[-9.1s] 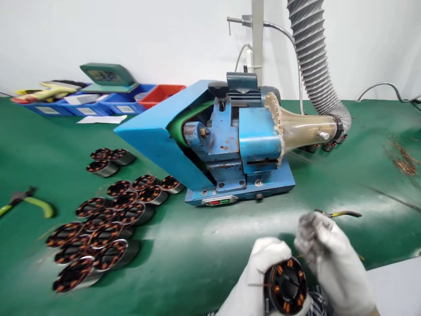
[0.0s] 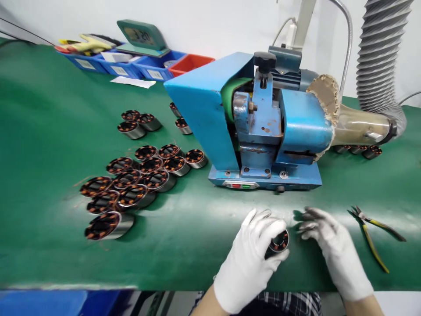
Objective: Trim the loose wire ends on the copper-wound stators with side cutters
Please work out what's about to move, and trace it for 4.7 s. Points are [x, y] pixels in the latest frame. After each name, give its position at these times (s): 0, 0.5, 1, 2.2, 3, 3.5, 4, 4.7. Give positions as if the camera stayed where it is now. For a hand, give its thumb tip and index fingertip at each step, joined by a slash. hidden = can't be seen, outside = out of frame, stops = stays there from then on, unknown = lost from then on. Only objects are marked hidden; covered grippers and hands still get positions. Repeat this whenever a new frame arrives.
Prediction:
copper-wound stator: [278, 241] [275, 237] [276, 239] [281, 245] [278, 244] [276, 243] [279, 271] [284, 261]
left hand: [281, 248]/[286, 226] [282, 247]/[277, 207] [287, 249]/[283, 229] [309, 283]/[287, 210] [283, 244]/[290, 251] [284, 249]/[286, 224] [287, 276]/[306, 267] [296, 276]/[302, 243]
right hand: [312, 220]/[309, 210] [273, 227]/[271, 222] [285, 214]/[282, 217] [288, 252]/[281, 218] [304, 246]/[292, 241] [302, 238]/[286, 240] [305, 242]/[300, 257] [304, 243]/[308, 266]

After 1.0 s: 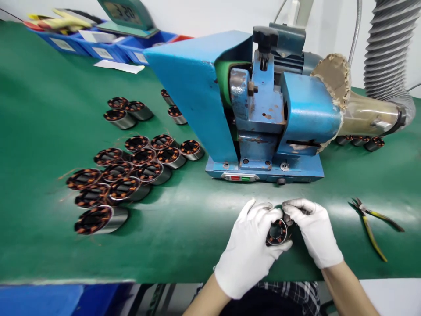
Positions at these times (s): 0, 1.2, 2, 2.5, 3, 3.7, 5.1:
copper-wound stator: [276, 232] [282, 238] [278, 237] [276, 236] [281, 264] [286, 255] hidden
left hand: [287, 241]/[284, 222] [310, 274]/[288, 203] [284, 237]/[291, 244] [284, 242]/[286, 217] [289, 269]/[310, 261] [298, 268]/[306, 237] [290, 238]/[300, 240]
right hand: [285, 207]/[282, 210] [288, 244]/[281, 211] [305, 238]/[292, 234] [304, 231]/[287, 233] [307, 235]/[302, 250] [306, 236]/[310, 259] [362, 225]/[366, 216]

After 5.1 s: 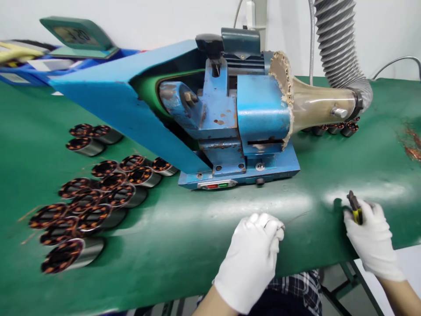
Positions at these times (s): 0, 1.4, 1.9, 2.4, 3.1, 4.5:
yellow-handled side cutters: [356, 209] [305, 211] [392, 169] [353, 213] [350, 220] [350, 220]
copper-wound stator: hidden hidden [256, 225] [260, 228] [275, 242] [282, 276]
left hand: [273, 237]/[283, 237] [235, 225]/[239, 226] [255, 227]/[246, 197] [266, 238]/[264, 214] [282, 222]/[280, 215] [292, 294]/[285, 247]
right hand: [346, 210]/[350, 201] [315, 196]/[305, 193] [381, 165]/[377, 159] [349, 213]/[334, 196] [284, 269]/[274, 246] [334, 205]/[323, 209]

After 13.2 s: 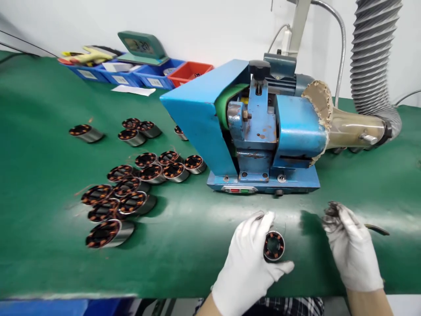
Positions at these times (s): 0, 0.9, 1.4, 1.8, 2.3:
copper-wound stator: [274, 246] [274, 246] [273, 245] [283, 246] hidden
left hand: [282, 261]/[272, 216] [283, 256]/[277, 233] [281, 252]/[278, 230] [301, 274]/[294, 224] [286, 249]/[293, 248]
right hand: [339, 212]/[335, 209] [313, 246]/[308, 234] [294, 255]/[283, 233] [287, 250]/[279, 242] [307, 239]/[309, 251]

